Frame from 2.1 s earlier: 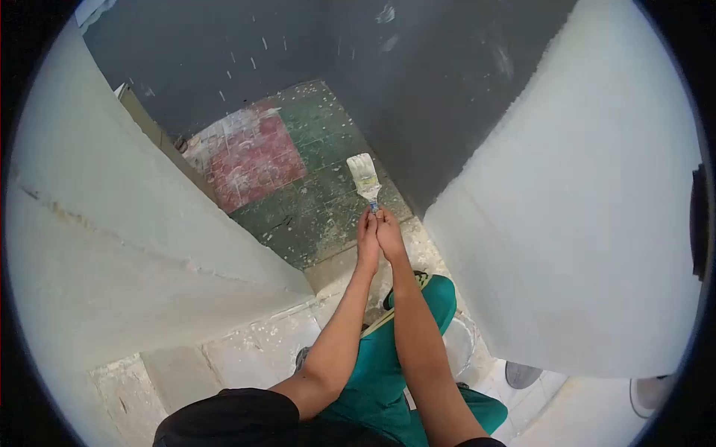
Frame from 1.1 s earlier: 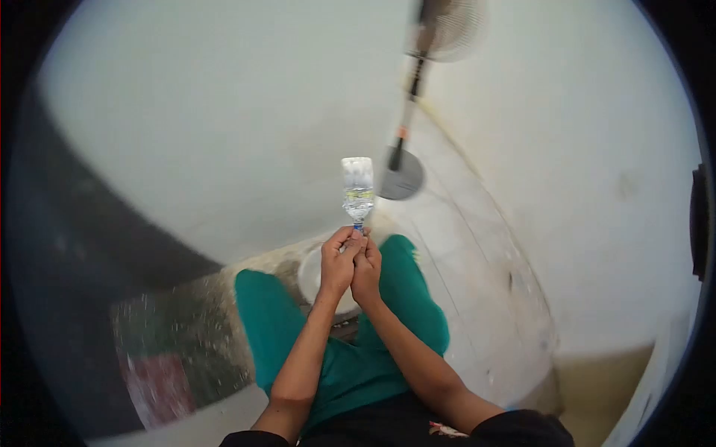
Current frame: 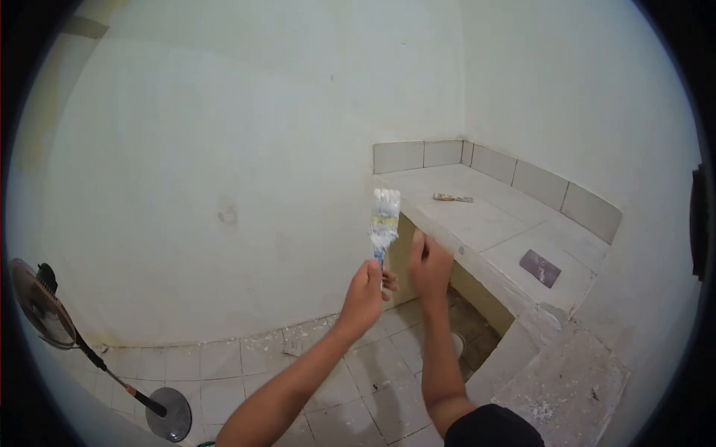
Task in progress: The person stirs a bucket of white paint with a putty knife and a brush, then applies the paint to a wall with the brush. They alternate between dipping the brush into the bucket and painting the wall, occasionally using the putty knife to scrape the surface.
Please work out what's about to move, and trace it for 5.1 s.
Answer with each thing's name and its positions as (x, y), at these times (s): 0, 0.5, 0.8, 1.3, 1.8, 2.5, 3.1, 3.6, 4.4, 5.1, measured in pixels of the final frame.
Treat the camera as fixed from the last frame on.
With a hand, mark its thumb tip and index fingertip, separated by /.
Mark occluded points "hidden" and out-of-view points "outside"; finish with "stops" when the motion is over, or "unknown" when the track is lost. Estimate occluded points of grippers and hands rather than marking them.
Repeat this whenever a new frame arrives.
paint-covered brush with blue and white handle: (383, 235) (376, 221) (373, 227) (359, 221) (396, 217) outside hidden hidden hidden hidden
putty knife with wooden handle: (453, 198) (453, 198) (453, 198) (455, 200) (440, 200) (221, 343) hidden outside outside outside
left hand: (374, 261)/(388, 275) (370, 242)/(380, 255) (371, 244)/(378, 258) (356, 238)/(363, 249) (395, 233)/(401, 244) outside unknown
right hand: (419, 234)/(419, 251) (425, 199)/(432, 183) (429, 203)/(432, 191) (430, 207)/(437, 192) (430, 203)/(434, 200) (225, 381)/(218, 370) unknown

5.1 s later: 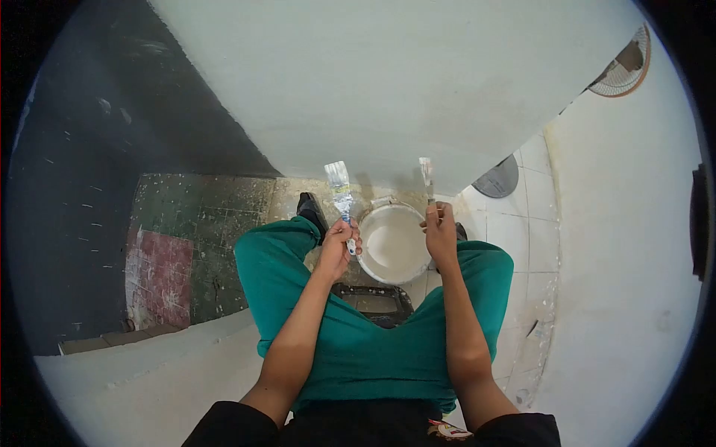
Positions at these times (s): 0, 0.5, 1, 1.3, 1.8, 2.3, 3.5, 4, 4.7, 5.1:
paint-covered brush with blue and white handle: (342, 200) (392, 209) (392, 211) (394, 213) (379, 211) (373, 205) (392, 235) (394, 250) (389, 247) (398, 250)
putty knife with wooden handle: (430, 193) (431, 236) (448, 258) (462, 247) (406, 235) (390, 230) (391, 218) stops
left hand: (352, 224)/(355, 224) (393, 230)/(400, 232) (395, 232)/(400, 233) (397, 232)/(401, 234) (383, 227)/(387, 230) (378, 219)/(383, 223) (389, 245)/(392, 252) (387, 254)/(386, 260) stops
right hand: (429, 208)/(429, 209) (434, 229)/(432, 232) (447, 268)/(452, 267) (452, 260)/(460, 255) (414, 233)/(417, 234) (390, 226)/(394, 232) (397, 251)/(389, 272) (387, 270)/(389, 268) (389, 257)/(394, 258) (393, 259)/(398, 260)

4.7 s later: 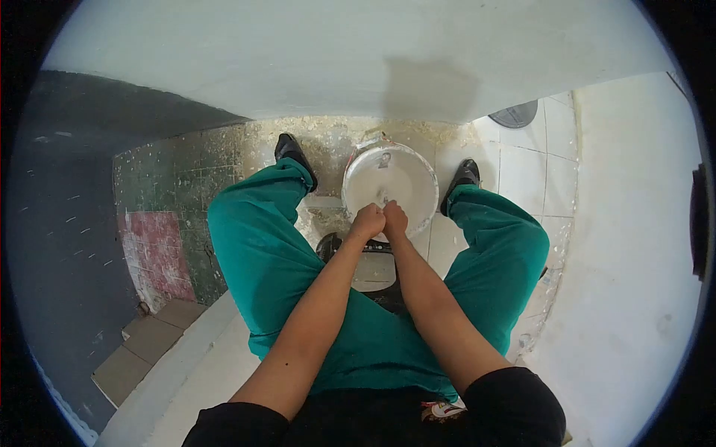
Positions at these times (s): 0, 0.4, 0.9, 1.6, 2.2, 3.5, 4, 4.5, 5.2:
paint-covered brush with blue and white handle: (384, 201) (395, 203) (385, 201) (385, 205) (378, 213) (393, 191) (473, 61) (459, 95) (479, 89)
left hand: (381, 213)/(380, 214) (382, 217)/(379, 219) (378, 225)/(373, 224) (374, 229)/(372, 230) (374, 230)/(374, 231) (394, 216)/(385, 222) (457, 152)/(441, 114) (457, 161)/(450, 139) (477, 169)/(471, 144)
right hand: (385, 211)/(390, 211) (390, 212)/(395, 213) (386, 216)/(389, 215) (384, 218)/(386, 217) (390, 224)/(391, 224) (390, 221)/(386, 223) (463, 119)/(438, 123) (449, 133)/(428, 145) (467, 130)/(443, 144)

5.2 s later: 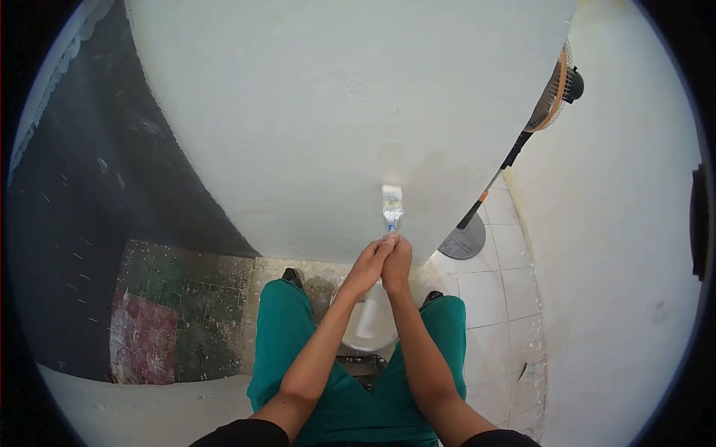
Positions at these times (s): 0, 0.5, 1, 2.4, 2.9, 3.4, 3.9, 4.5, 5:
paint-covered brush with blue and white handle: (393, 211) (385, 221) (398, 226) (400, 225) (445, 190) (449, 199) (436, 204) (425, 179) (236, 177)
left hand: (390, 240)/(394, 239) (390, 242)/(394, 249) (402, 245)/(405, 250) (402, 246)/(403, 245) (440, 239)/(433, 222) (452, 236)/(444, 223) (439, 241)/(432, 232) (431, 226)/(423, 211) (236, 204)/(246, 205)
right hand: (392, 233)/(383, 244) (382, 241)/(379, 251) (395, 240)/(390, 251) (396, 240)/(389, 252) (444, 218)/(430, 224) (450, 219)/(438, 227) (432, 227)/(423, 235) (429, 208)/(412, 215) (253, 198)/(247, 212)

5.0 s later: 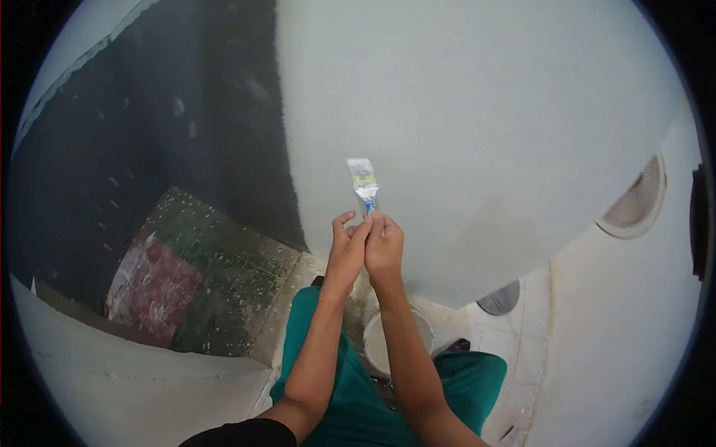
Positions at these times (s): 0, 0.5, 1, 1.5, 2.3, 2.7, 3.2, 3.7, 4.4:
paint-covered brush with blue and white handle: (366, 188) (289, 145) (293, 143) (328, 151) (437, 184) (494, 209) (547, 238) (577, 254) (591, 273)
left hand: (364, 216)/(363, 217) (289, 166)/(302, 170) (293, 162)/(305, 167) (330, 171)/(340, 177) (448, 211)/(445, 217) (504, 236)/(495, 242) (556, 264)/(542, 270) (580, 278)/(569, 285) (586, 295)/(578, 299)
right hand: (376, 214)/(363, 224) (299, 163)/(290, 177) (304, 161)/(296, 177) (338, 169)/(328, 187) (445, 208)/(433, 222) (497, 233)/(483, 243) (541, 260)/(535, 264) (573, 273)/(564, 281) (580, 288)/(569, 291)

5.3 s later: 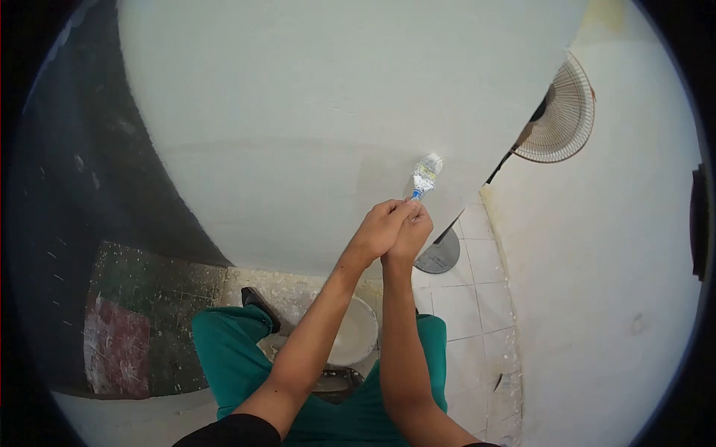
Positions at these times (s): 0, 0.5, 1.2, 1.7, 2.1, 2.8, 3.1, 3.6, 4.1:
paint-covered brush with blue and white handle: (424, 180) (330, 168) (216, 165) (169, 163) (151, 167) (144, 169) (141, 175) (148, 174) (150, 168)
left hand: (410, 204)/(414, 214) (311, 197)/(327, 206) (198, 197)/(215, 198) (155, 193)/(170, 195) (139, 193)/(154, 193) (136, 191)/(149, 193) (137, 198)/(151, 199) (143, 200)/(156, 199) (148, 193)/(163, 193)
right hand: (413, 198)/(399, 207) (324, 191)/(311, 207) (212, 189)/(211, 203) (167, 187)/(168, 199) (151, 186)/(152, 199) (148, 184)/(150, 198) (148, 191)/(148, 206) (156, 192)/(156, 207) (159, 186)/(160, 199)

